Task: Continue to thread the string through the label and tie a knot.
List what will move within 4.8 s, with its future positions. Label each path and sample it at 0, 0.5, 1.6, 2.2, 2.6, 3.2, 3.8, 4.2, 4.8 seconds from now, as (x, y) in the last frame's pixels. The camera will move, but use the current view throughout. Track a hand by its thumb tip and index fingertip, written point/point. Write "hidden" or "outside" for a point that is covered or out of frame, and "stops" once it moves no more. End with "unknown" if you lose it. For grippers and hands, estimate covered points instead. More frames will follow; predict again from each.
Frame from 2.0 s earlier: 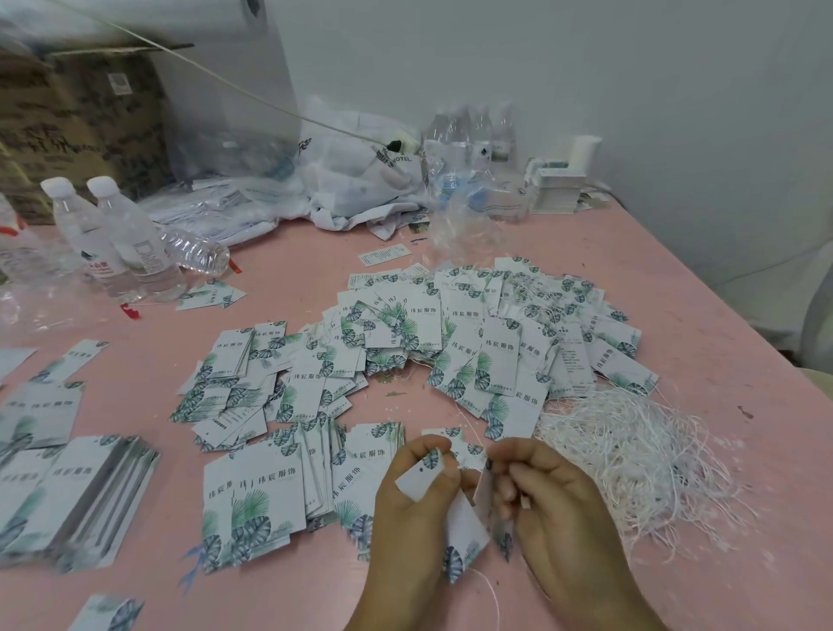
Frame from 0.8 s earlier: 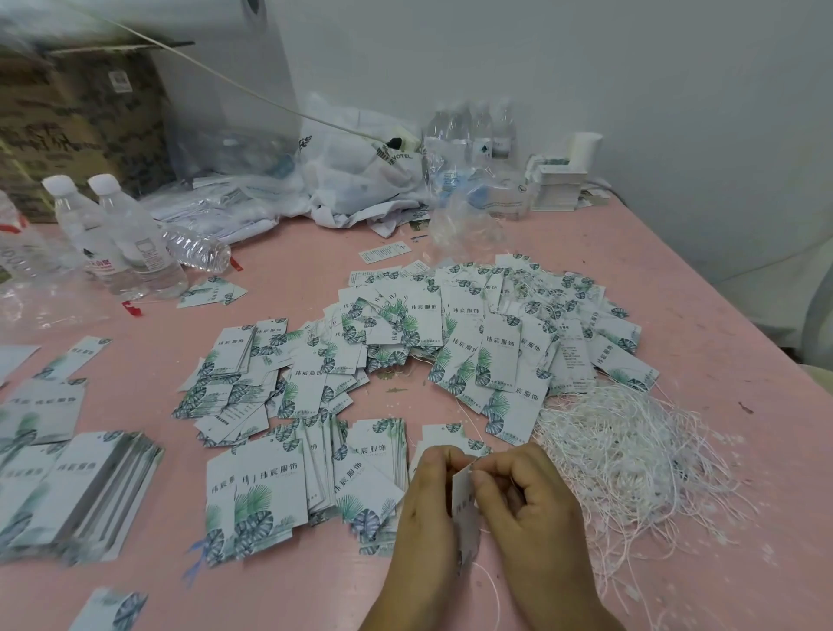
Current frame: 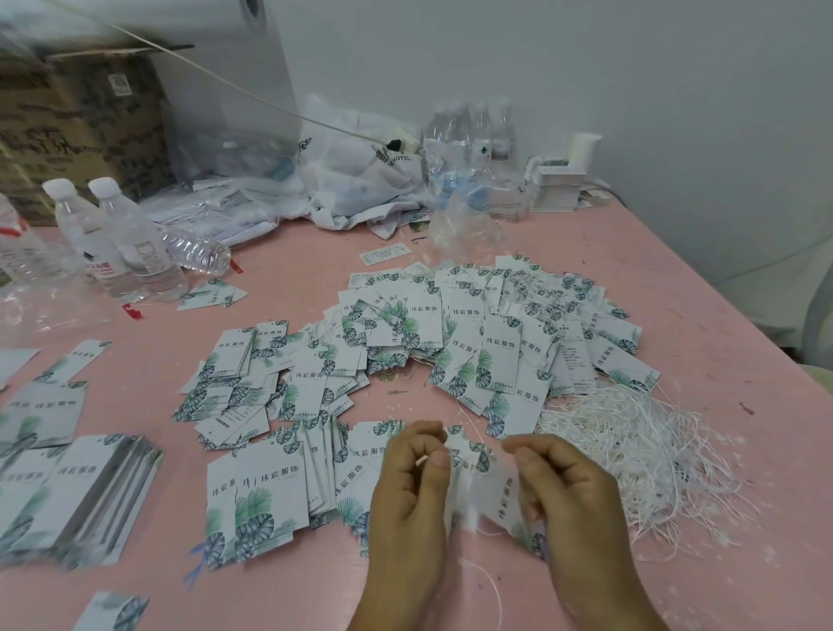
pair of leaf-print paper labels: (492, 497) (439, 484) (497, 486) (494, 498) (494, 498) (497, 505) (500, 505) (501, 509) (475, 488)
white string: (471, 449) (407, 432) (506, 464) (496, 478) (491, 475) (491, 476) (492, 477) (492, 478) (451, 467)
left hand: (448, 452)/(454, 460) (375, 427)/(382, 428) (471, 474)/(470, 447) (495, 489)/(494, 471) (486, 481)/(493, 477) (488, 488)/(492, 490) (486, 489)/(492, 497) (494, 492)/(494, 493) (454, 467)/(448, 462)
right hand: (509, 453)/(500, 448) (537, 447)/(519, 434) (534, 453)/(522, 449) (499, 465)/(488, 454) (499, 465)/(489, 456) (495, 475)/(486, 469) (491, 477)/(486, 474) (492, 482)/(489, 481) (471, 516)/(466, 435)

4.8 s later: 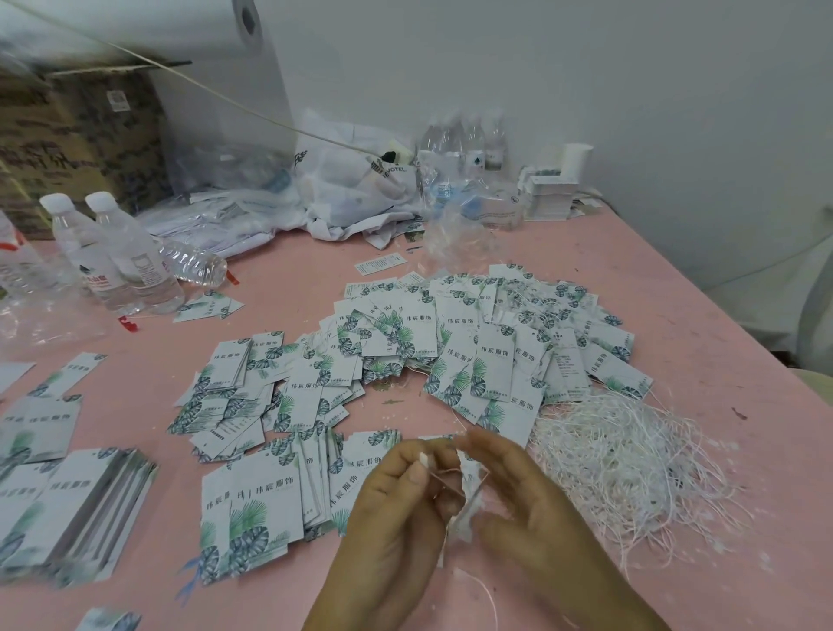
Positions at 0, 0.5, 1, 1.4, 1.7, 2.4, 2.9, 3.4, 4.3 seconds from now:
pair of leaf-print paper labels: (466, 497) (503, 489) (499, 492) (498, 337) (481, 373) stops
pair of leaf-print paper labels: (366, 462) (366, 462) (366, 462) (366, 462) (366, 462) (366, 462) (411, 454) (341, 466) (324, 473)
left hand: (445, 477)/(440, 472) (430, 452)/(426, 466) (475, 490)/(491, 473) (468, 493)/(485, 472) (452, 483)/(470, 463) (333, 454)/(326, 450) (357, 451)/(343, 437) (345, 448)/(363, 429) (320, 458)/(316, 412)
right hand: (465, 525)/(459, 444) (489, 485)/(467, 456) (486, 491)/(474, 458) (500, 334)/(498, 320) (515, 339)/(517, 310) (371, 517)/(390, 494) (445, 476)/(439, 500) (410, 515)/(410, 454) (412, 501)/(386, 479)

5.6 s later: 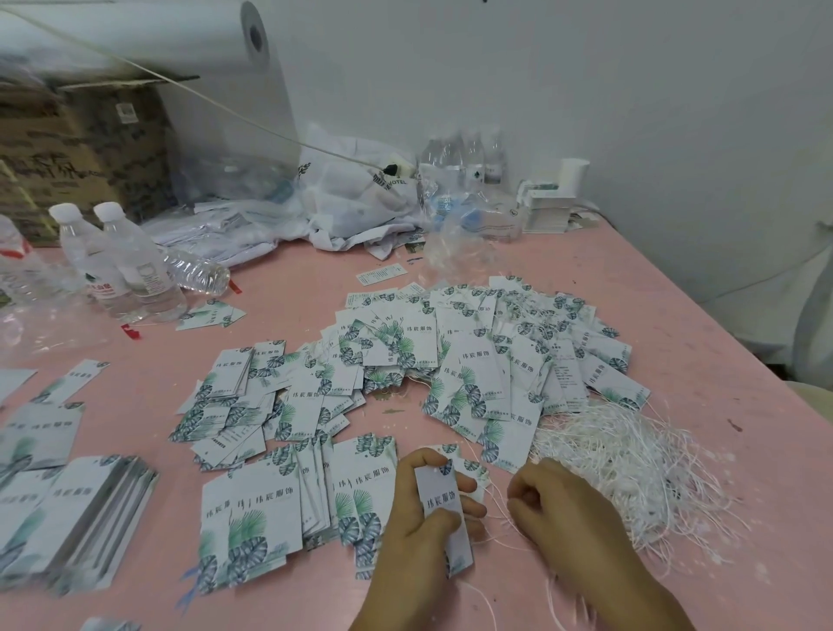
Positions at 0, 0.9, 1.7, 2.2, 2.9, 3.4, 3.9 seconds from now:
pair of leaf-print paper labels: (444, 515) (451, 542) (422, 530) (460, 556) (448, 541) (459, 527) (457, 534)
white string: (508, 501) (475, 491) (424, 472) (456, 487) (456, 492) (460, 493) (473, 484)
left hand: (450, 534)/(455, 472) (463, 480)/(467, 500) (410, 455)/(422, 478) (462, 483)/(468, 502) (425, 477)/(459, 496) (455, 497)/(474, 495) (446, 475)/(470, 477)
right hand: (509, 497)/(510, 505) (482, 493)/(477, 495) (566, 445)/(565, 441) (458, 498)/(452, 485) (460, 504)/(456, 500) (463, 504)/(460, 497) (476, 488)/(471, 489)

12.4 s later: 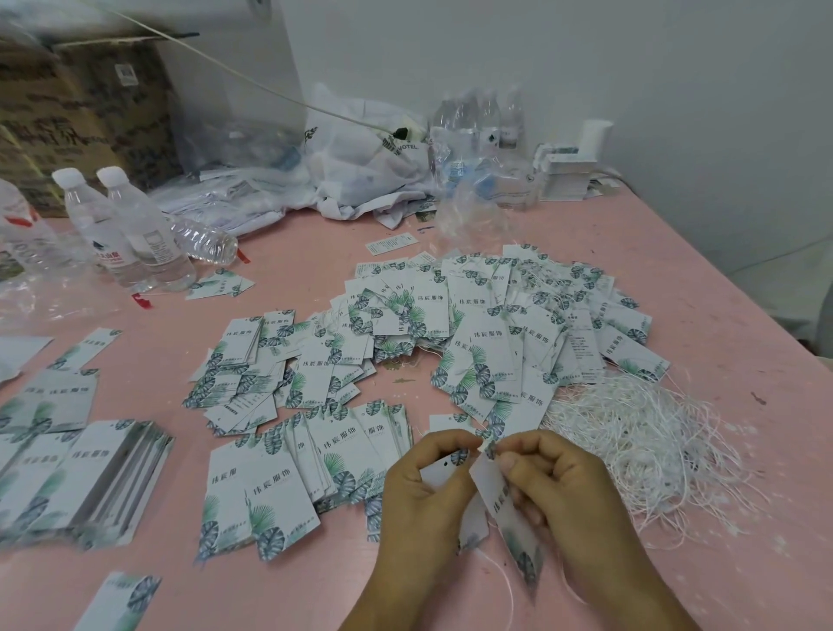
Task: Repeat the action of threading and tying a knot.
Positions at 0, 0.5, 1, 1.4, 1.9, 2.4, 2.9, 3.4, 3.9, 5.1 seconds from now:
pair of leaf-print paper labels: (488, 507) (477, 505) (474, 513) (474, 515) (480, 520) (477, 522) (491, 515) (500, 515) (488, 482) (505, 477)
white string: (492, 450) (496, 446) (489, 459) (477, 462) (480, 462) (479, 460) (483, 460) (483, 455) (505, 436) (514, 465)
left hand: (480, 456)/(479, 436) (479, 454)/(459, 438) (480, 454)/(473, 431) (448, 443)/(480, 460) (439, 440)/(500, 456) (482, 468)/(486, 440) (480, 497)/(475, 438) (507, 477)/(507, 461) (458, 437)/(460, 454) (492, 474)/(495, 460)
right hand: (499, 462)/(494, 458) (558, 421)/(534, 422) (489, 471)/(490, 463) (476, 479)/(481, 472) (483, 473)/(492, 480) (482, 473)/(484, 478) (489, 467)/(490, 474) (486, 464)/(487, 464) (524, 445)/(517, 438) (524, 464)/(514, 444)

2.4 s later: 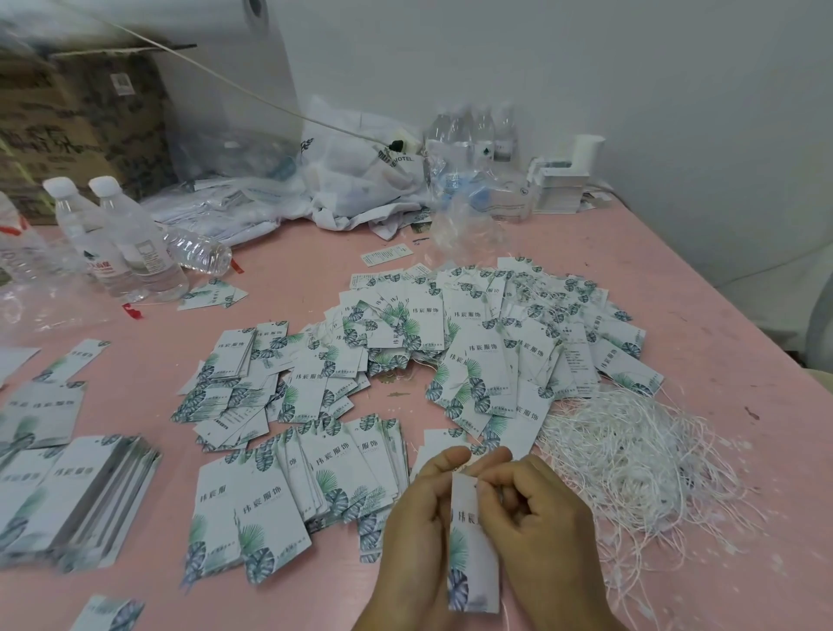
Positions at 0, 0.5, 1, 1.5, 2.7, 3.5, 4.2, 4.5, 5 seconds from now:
pair of leaf-print paper labels: (472, 543) (486, 535) (495, 536) (483, 501) (501, 496) (494, 515) (495, 513) (489, 510) (424, 565)
white string: (474, 477) (478, 478) (478, 473) (500, 453) (510, 484) (490, 490) (489, 489) (467, 489) (396, 483)
left hand: (477, 486)/(481, 457) (475, 517)/(470, 455) (503, 497)/(502, 479) (453, 455)/(455, 471) (487, 493)/(490, 479) (485, 499)/(490, 505) (488, 499)/(496, 509) (484, 504)/(472, 503) (390, 428)/(399, 436)
right hand: (477, 491)/(479, 497) (484, 485)/(485, 492) (481, 481)/(482, 483) (519, 462)/(512, 455) (519, 483)/(509, 463) (492, 495)/(489, 479) (481, 493)/(487, 486) (504, 513)/(472, 449) (434, 564)/(433, 534)

